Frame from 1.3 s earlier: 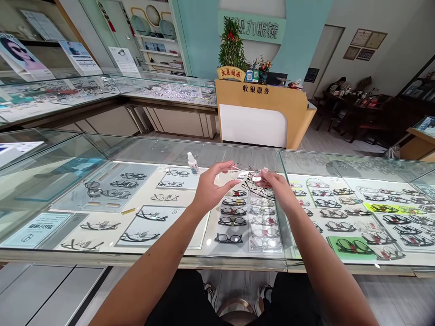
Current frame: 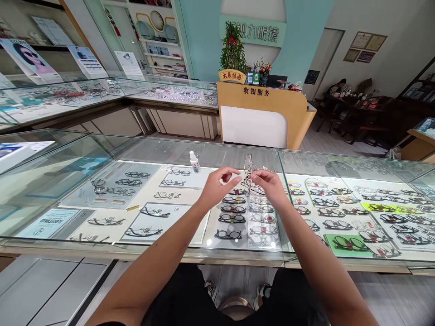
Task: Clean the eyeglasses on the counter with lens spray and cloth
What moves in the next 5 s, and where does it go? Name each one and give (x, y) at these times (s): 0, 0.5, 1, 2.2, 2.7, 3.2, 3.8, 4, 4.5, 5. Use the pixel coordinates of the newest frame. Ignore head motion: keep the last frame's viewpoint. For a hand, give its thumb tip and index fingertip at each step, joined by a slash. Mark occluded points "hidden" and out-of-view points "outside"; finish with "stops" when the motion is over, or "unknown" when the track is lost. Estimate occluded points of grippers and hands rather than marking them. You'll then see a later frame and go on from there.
thin-framed eyeglasses with white tag: (247, 174) (262, 154) (263, 162) (257, 175) stops
shallow wooden display counter drawer: (228, 260) (228, 260) (228, 260) (228, 260) hidden hidden (205, 312) stops
left hand: (240, 177)/(238, 170) (258, 159)/(255, 161) (262, 160)/(263, 162) (111, 274)/(112, 269) unknown
right hand: (251, 176)/(251, 179) (281, 161)/(280, 162) (292, 164)/(297, 159) (285, 172)/(291, 166) (287, 173)/(290, 168) (285, 172)/(284, 169) (264, 163)/(265, 164) (259, 166)/(261, 159) (257, 159)/(257, 158) outside/(178, 302)

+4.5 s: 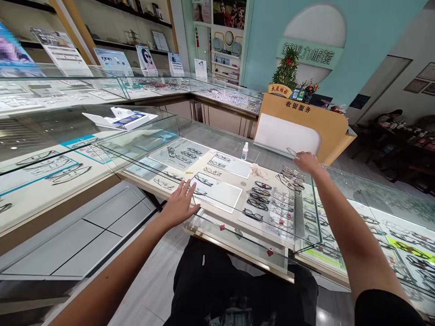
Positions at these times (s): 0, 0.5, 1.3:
left hand: (200, 203)/(196, 184) (200, 210)/(197, 185) (200, 170)/(194, 161)
right hand: (294, 159)/(293, 159) (243, 218)/(242, 218) (218, 203)/(228, 191)

